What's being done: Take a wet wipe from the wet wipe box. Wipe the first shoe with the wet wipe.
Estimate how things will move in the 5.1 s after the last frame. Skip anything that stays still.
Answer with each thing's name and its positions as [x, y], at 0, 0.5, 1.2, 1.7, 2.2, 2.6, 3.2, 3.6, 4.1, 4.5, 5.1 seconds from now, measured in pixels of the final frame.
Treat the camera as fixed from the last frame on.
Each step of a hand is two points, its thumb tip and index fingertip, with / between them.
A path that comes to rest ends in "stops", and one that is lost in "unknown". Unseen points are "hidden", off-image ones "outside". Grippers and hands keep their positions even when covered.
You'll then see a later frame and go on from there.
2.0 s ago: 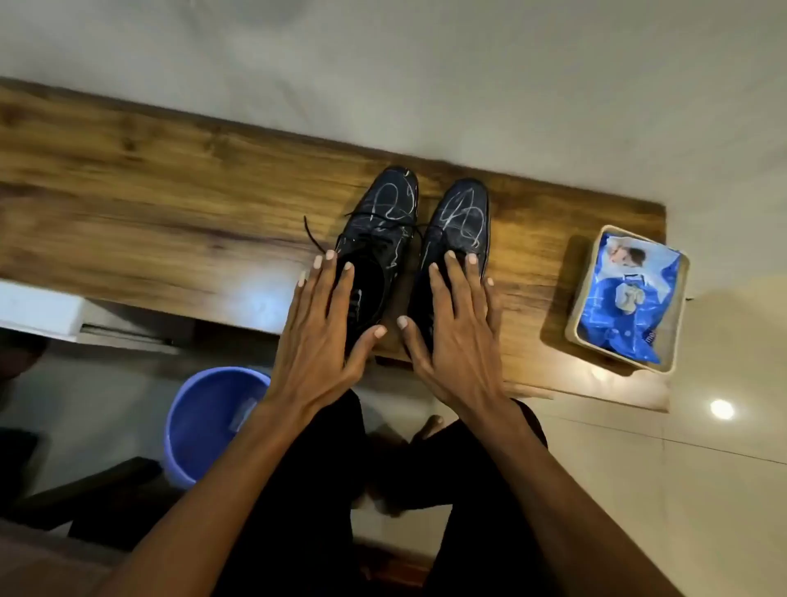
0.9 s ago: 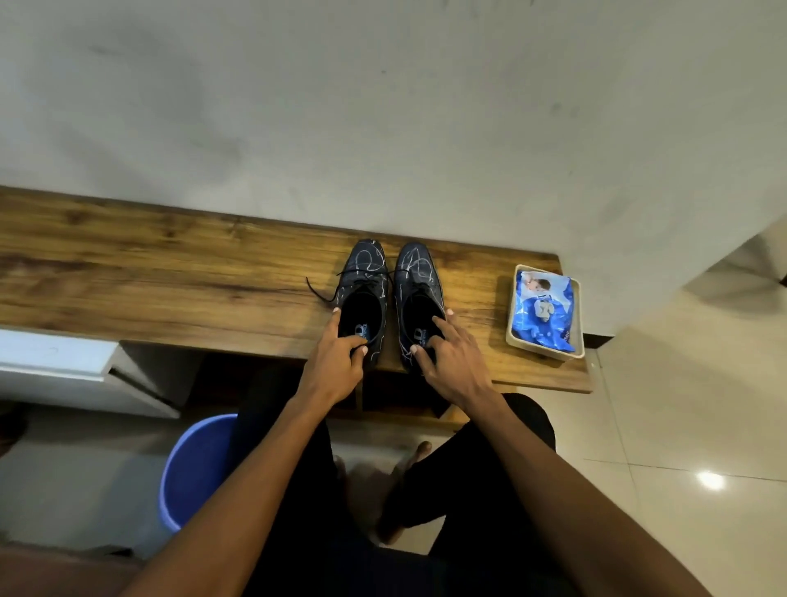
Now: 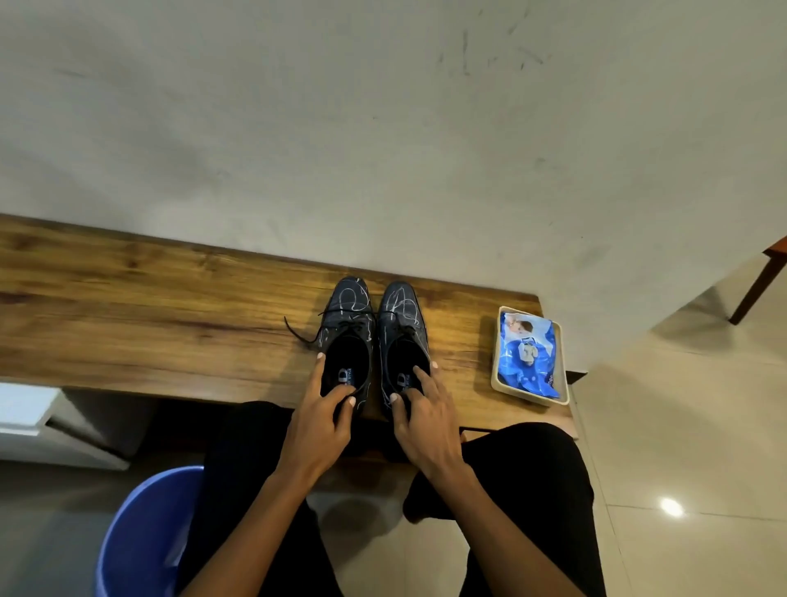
black lace-up shoe with white marks: [346, 342] [346, 342] [346, 342] [346, 342] [346, 342] [346, 342] [346, 342] [346, 342] [342, 324] [347, 314] [340, 299]
crumpled white wet wipe: [528, 352] [528, 352] [528, 352] hidden hidden hidden [436, 293] [380, 311] [365, 312] [356, 314] [333, 320]
left hand: [353, 397]/[356, 387] [359, 395]/[352, 367] [387, 355]/[378, 316] [479, 345]/[471, 305] [529, 363]/[525, 327] [523, 361]/[520, 328] [417, 321]/[409, 296] [364, 345]/[367, 352] [344, 310]/[370, 311] [329, 307]/[357, 306] [309, 293]/[346, 298]
right hand: [397, 394]/[404, 392] [392, 388]/[404, 383] [396, 352]/[406, 323] [484, 335]/[497, 312] [522, 348]/[531, 346] [531, 339]/[534, 348] [452, 296]/[450, 289] [387, 310]/[383, 293] [365, 311]/[368, 307] [362, 312]/[360, 303] [347, 322]/[344, 308]

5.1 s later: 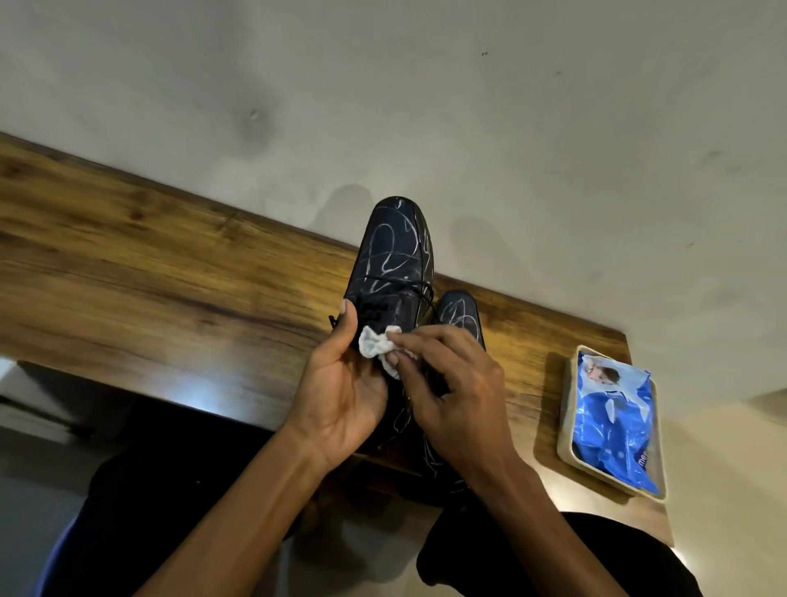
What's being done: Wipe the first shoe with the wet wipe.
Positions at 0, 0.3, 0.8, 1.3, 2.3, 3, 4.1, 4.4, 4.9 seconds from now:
black lace-up shoe with white marks: [387, 308] [394, 321] [382, 312] [388, 334] [400, 334] [391, 333] [404, 338] [402, 340] [398, 350]
crumpled white wet wipe: [379, 345] [420, 288] [392, 349] [424, 339] [389, 363] [468, 296] [455, 324] [442, 335] [455, 320]
left hand: [352, 300]/[403, 315] [358, 311]/[402, 302] [317, 292]/[395, 297] [347, 306]/[396, 303] [352, 303]/[429, 335] [409, 327]/[449, 333] [418, 360]/[387, 449] [448, 374]/[400, 450] [471, 398]/[403, 445]
right hand: [400, 351]/[398, 329] [434, 298]/[437, 278] [412, 349]/[410, 322] [432, 347]/[433, 326] [414, 362]/[407, 335] [482, 300]/[480, 283] [474, 339]/[466, 312] [458, 348]/[449, 324] [468, 332]/[462, 309]

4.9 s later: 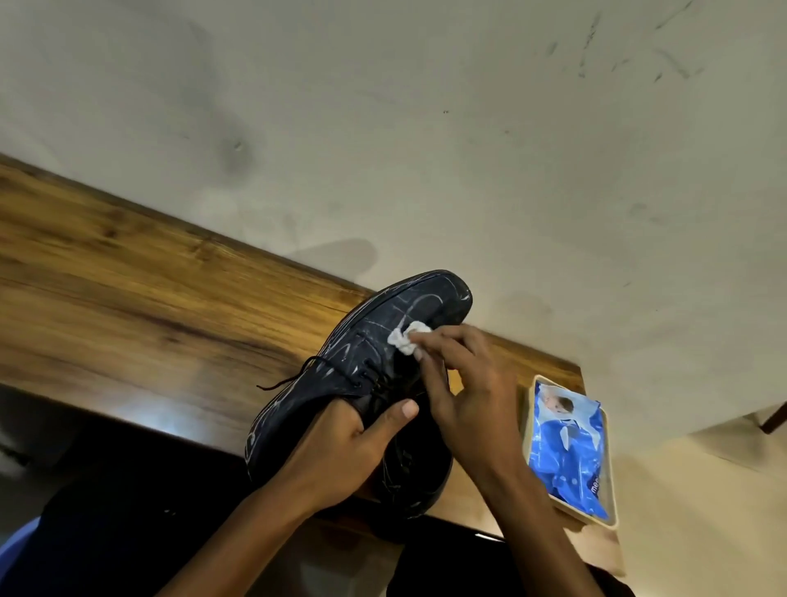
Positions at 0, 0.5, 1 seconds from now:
crumpled white wet wipe: [408, 337] [449, 314] [389, 364]
left hand: [421, 410]/[356, 457] [412, 411]/[353, 468] [407, 411]/[375, 449]
right hand: [423, 352]/[418, 331] [465, 328]/[463, 309] [406, 375]/[397, 357]

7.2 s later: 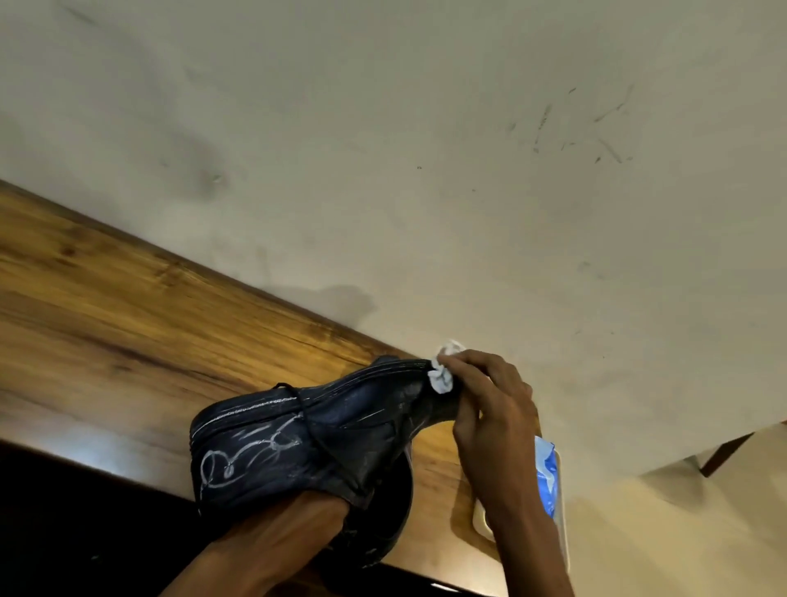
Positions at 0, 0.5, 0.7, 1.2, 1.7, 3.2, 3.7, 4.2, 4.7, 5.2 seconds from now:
crumpled white wet wipe: hidden hidden hidden [395, 373] [390, 385] hidden hidden hidden [417, 358] [385, 366]

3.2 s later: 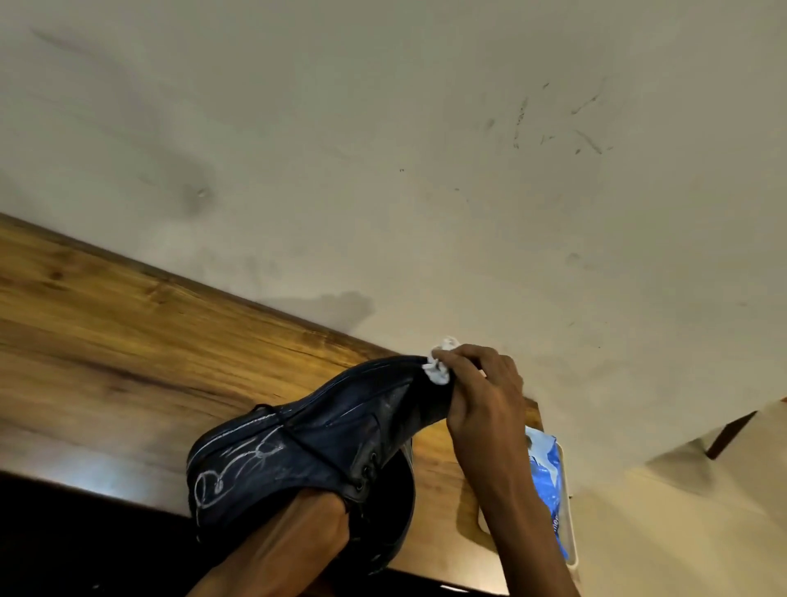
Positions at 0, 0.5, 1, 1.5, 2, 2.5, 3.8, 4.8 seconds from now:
black lace-up shoe with white marks: hidden hidden hidden [326, 420] [326, 427] [335, 413] [338, 436] [316, 410]
crumpled white wet wipe: hidden hidden hidden [410, 360] [378, 370] [382, 388] [406, 359] [304, 440]

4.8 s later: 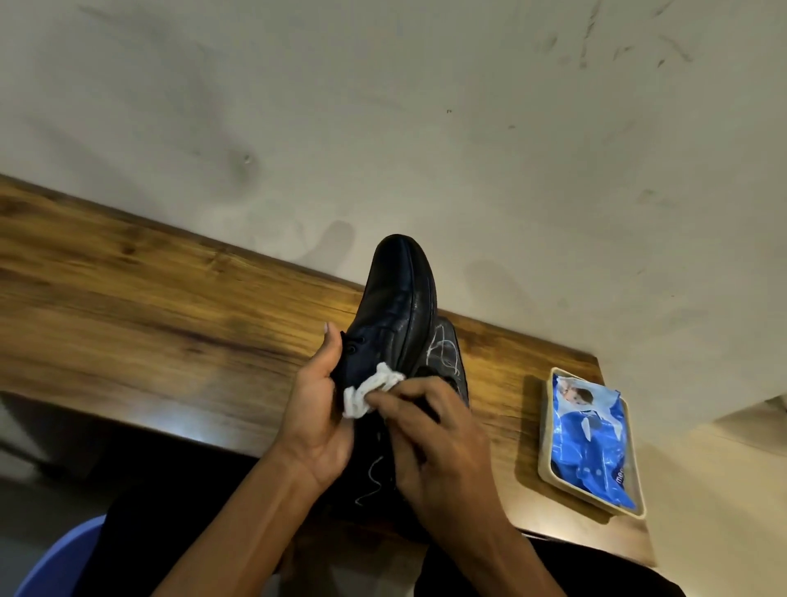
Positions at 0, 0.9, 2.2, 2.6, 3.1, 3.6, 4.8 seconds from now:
black lace-up shoe with white marks: [379, 363] [394, 385] [379, 364] [386, 366] [370, 354] [372, 353] [354, 354]
crumpled white wet wipe: [370, 390] [445, 298] [359, 413] [422, 358] [407, 417] [406, 403] [389, 426]
left hand: [332, 317]/[402, 349] [373, 326]/[408, 335] [351, 313]/[410, 351] [353, 313]/[415, 330] [334, 308]/[389, 317] [335, 309]/[387, 318] [317, 306]/[362, 309]
right hand: [393, 412]/[377, 387] [464, 315]/[461, 296] [384, 433]/[368, 412] [435, 370]/[428, 359] [423, 437]/[408, 418] [416, 448]/[406, 410] [407, 452]/[393, 426]

